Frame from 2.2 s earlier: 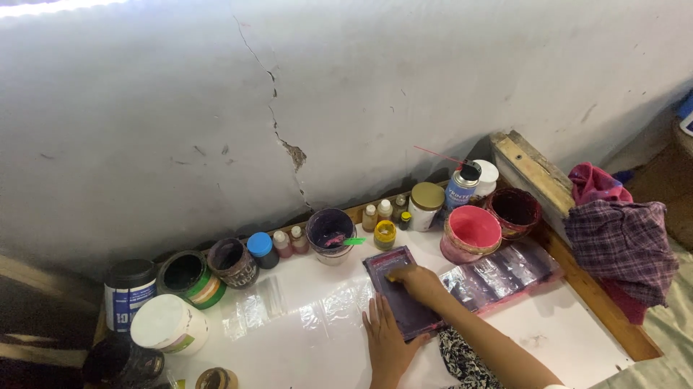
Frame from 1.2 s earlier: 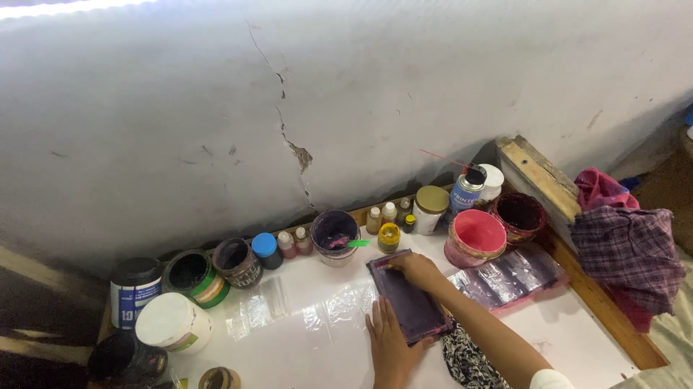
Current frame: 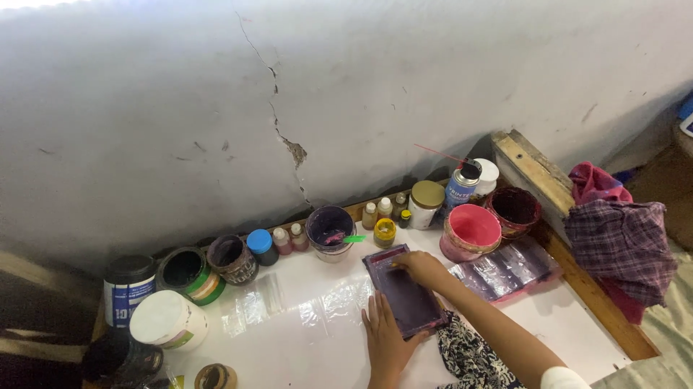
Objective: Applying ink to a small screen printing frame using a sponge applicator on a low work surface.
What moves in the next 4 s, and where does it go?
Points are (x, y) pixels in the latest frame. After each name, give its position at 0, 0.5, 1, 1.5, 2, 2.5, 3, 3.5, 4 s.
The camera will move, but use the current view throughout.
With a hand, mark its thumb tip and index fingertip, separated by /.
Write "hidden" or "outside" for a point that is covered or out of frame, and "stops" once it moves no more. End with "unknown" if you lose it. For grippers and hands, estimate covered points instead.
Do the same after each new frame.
yellow sponge applicator: (395, 266) (401, 285) (419, 318) (427, 329) (433, 322) stops
left hand: (429, 334)/(382, 296) (429, 335)/(382, 296) (430, 334)/(380, 295) (431, 332)/(381, 294) (369, 323)/(363, 331) (374, 321)/(356, 307) stops
right hand: (402, 269)/(395, 264) (410, 290)/(401, 285) (432, 321)/(418, 318) (435, 329)/(419, 320) (427, 297)/(435, 291) (431, 295)/(434, 292) stops

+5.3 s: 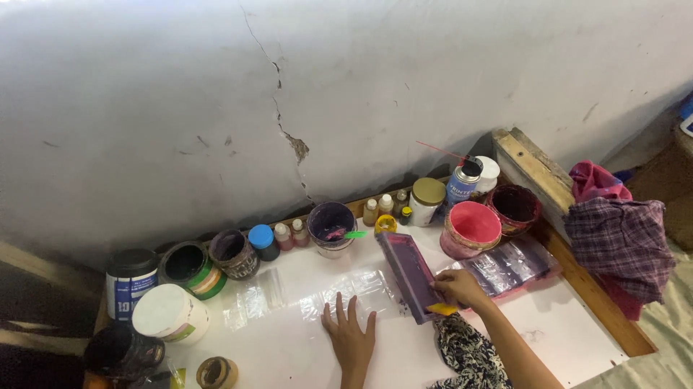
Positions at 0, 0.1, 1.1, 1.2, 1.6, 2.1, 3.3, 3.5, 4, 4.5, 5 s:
purple screen printing frame: (413, 277) (407, 278) (371, 300) stops
black and white patterned cloth: (469, 354) (469, 354) (469, 354) (469, 354) (506, 362) (502, 363) (502, 360) stops
left hand: (374, 315)/(355, 299) (370, 313)/(356, 299) (358, 328)/(349, 321) stops
right hand: (435, 285)/(434, 285) (430, 286)/(430, 284) (429, 318)/(414, 290) (423, 317)/(412, 293) (439, 328)/(432, 315) (418, 327)/(413, 311) (420, 323)/(406, 308) (416, 322)/(411, 317) (414, 317)/(408, 305) stops

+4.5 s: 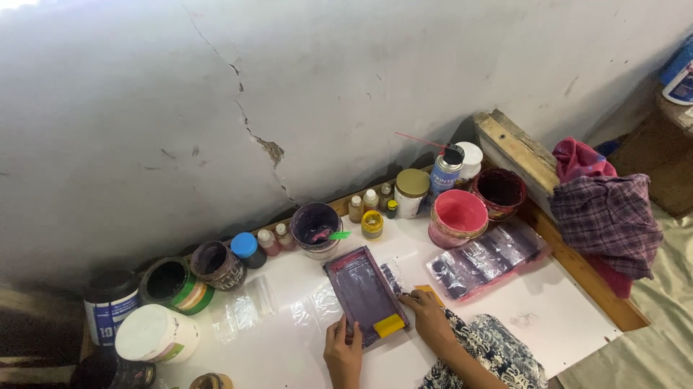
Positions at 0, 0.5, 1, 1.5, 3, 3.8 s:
yellow sponge applicator: (389, 325) (389, 325) (389, 325) (389, 325) (375, 314) (360, 292)
black and white patterned cloth: (494, 351) (494, 353) (491, 353) (455, 358) stops
left hand: (356, 329)/(345, 319) (356, 329)/(344, 318) (354, 326)/(343, 315) (359, 331)/(347, 316) (391, 335)/(343, 305) (392, 337)/(344, 305)
right hand: (417, 312)/(401, 297) (412, 312)/(398, 300) (425, 319)/(416, 307) (412, 322)/(406, 309) (379, 314)/(378, 316) (368, 302)/(359, 297)

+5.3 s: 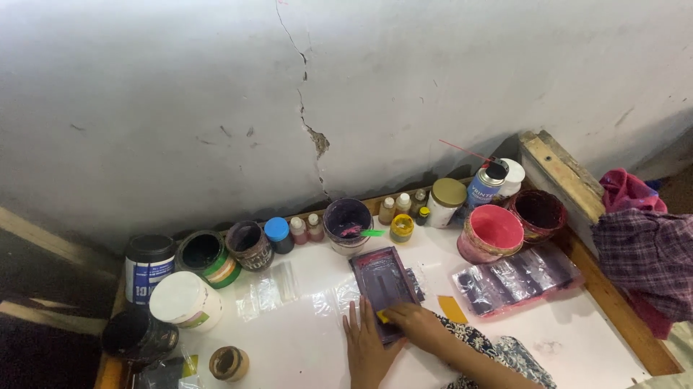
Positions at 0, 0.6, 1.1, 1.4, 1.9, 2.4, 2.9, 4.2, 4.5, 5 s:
yellow sponge applicator: (384, 316) (383, 318) (380, 269) (385, 289) (399, 320) (374, 275) (385, 318) (387, 330) (384, 281) (379, 273)
left hand: (408, 342)/(366, 303) (412, 342)/(364, 290) stops
right hand: (399, 325)/(384, 312) (398, 326)/(385, 318) (385, 272)/(377, 269) (396, 296)/(384, 286) (409, 334)/(398, 323) (379, 279)/(373, 275) (398, 328)/(386, 315) (399, 335)/(386, 327) (391, 286)/(384, 282) (387, 278)/(376, 269)

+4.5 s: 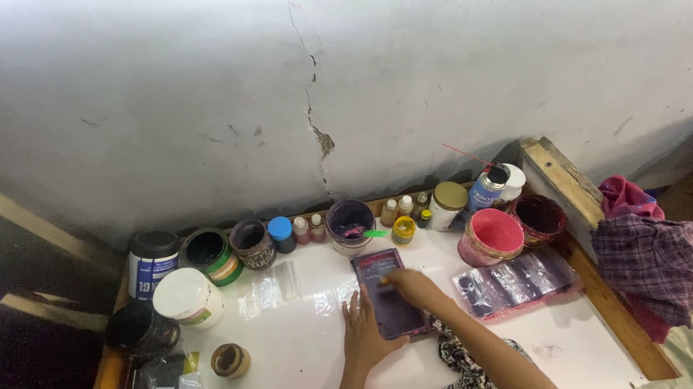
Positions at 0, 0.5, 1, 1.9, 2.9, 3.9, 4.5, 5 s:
yellow sponge applicator: (386, 281) (380, 273) (399, 325) (389, 290) (396, 318) (384, 290) (381, 280) (371, 275)
right hand: (393, 286)/(386, 281) (388, 278)/(378, 269) (410, 334)/(400, 325) (399, 297)/(386, 288) (404, 321)/(400, 321) (391, 303)/(380, 291) (385, 282)/(381, 279) (379, 278)/(366, 272)

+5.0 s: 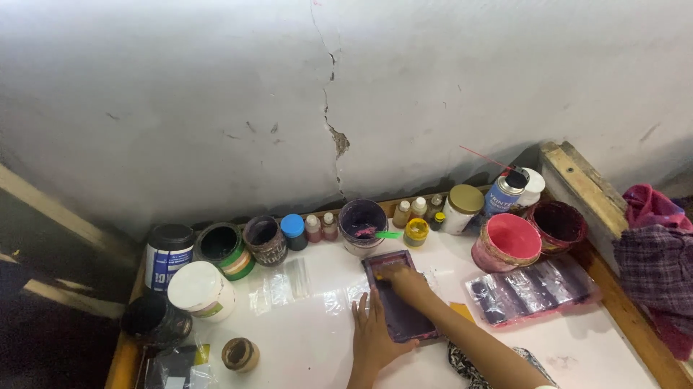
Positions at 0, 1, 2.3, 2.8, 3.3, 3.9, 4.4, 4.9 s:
yellow sponge applicator: (381, 277) (389, 264) (409, 330) (384, 271) (395, 318) (390, 271) (399, 300) (410, 335)
right hand: (389, 280)/(377, 273) (400, 271)/(388, 264) (419, 339)/(412, 336) (390, 275)/(381, 271) (409, 330)/(396, 317) (400, 275)/(390, 271) (410, 311)/(397, 298) (425, 340)/(413, 333)

